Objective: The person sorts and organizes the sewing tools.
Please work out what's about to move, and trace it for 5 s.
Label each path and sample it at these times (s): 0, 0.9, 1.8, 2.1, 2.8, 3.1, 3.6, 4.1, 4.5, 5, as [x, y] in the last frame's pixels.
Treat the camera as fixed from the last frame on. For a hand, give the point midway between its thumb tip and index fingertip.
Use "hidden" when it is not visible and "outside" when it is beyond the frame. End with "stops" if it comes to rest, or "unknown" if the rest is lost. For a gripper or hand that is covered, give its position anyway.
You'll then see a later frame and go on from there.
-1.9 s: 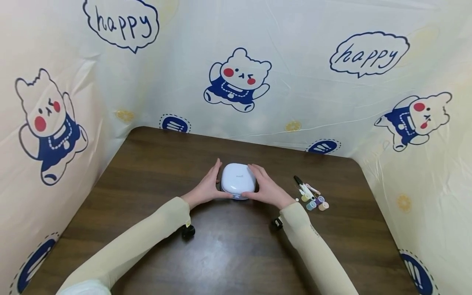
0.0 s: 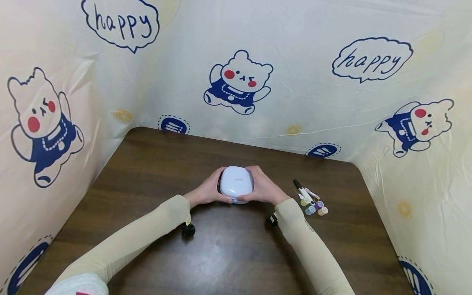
right hand: [235, 184] [238, 179] [240, 173] [242, 166] [246, 152] [250, 151] stops

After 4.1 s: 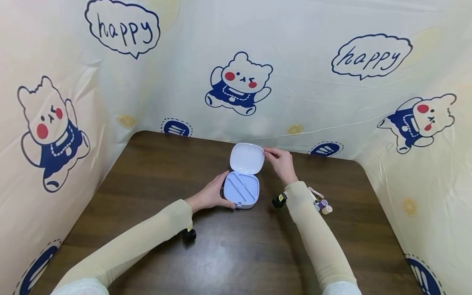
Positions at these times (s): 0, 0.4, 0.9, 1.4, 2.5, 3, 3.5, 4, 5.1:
right hand: [256, 151] [255, 151] [255, 151] [256, 154] [242, 191] [239, 194] [239, 193] [240, 193] [247, 190]

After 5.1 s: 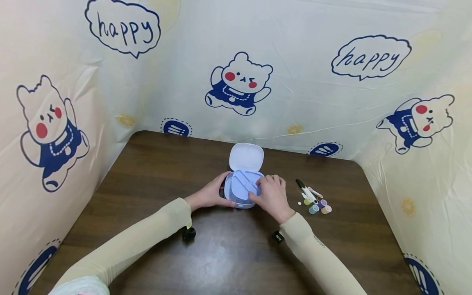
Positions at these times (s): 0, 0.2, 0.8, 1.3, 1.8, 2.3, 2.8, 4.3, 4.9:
lavender insert tray: [248, 185] [253, 185] [273, 183] [283, 173] [278, 165] [274, 165] stops
right hand: [247, 190] [253, 190] [272, 190] [282, 179] [277, 171] [273, 170] [271, 172] [273, 171] [283, 174]

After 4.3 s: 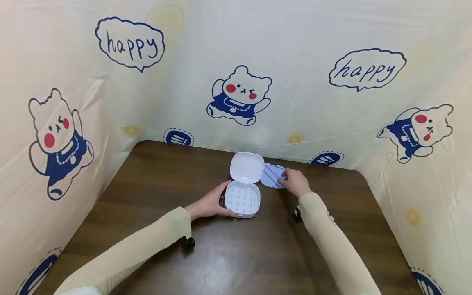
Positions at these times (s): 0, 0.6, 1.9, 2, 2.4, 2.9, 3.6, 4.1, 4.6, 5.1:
right hand: [274, 179] [283, 183] [312, 199] [313, 200] [320, 205] [326, 207] [323, 220] [320, 219] [320, 219] [325, 219]

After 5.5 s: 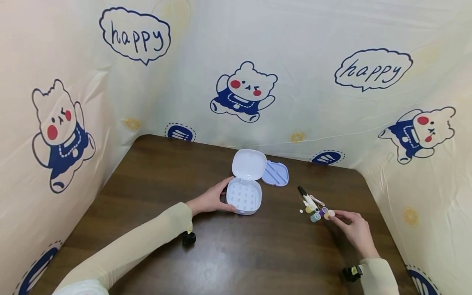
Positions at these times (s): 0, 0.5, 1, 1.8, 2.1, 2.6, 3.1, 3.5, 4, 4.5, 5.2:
peach thread spool: [329, 215] [316, 207] [302, 198] [280, 190] [271, 188] [258, 186] [249, 185] [247, 186] [247, 185] [240, 184] [236, 183]
right hand: [324, 215] [312, 208] [298, 199] [275, 191] [266, 189] [251, 187] [243, 187] [242, 188] [240, 186] [233, 185] [230, 183]

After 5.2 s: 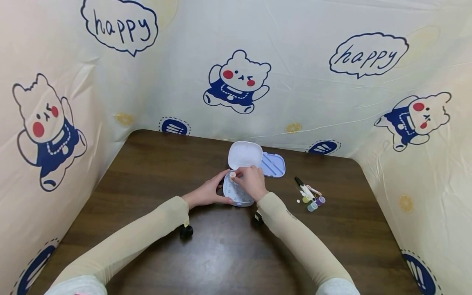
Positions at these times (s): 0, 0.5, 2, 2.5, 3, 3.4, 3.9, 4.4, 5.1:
right hand: [226, 176] [225, 177] [228, 178] [246, 177] [264, 179] [278, 184] [298, 189] [312, 194] [317, 199]

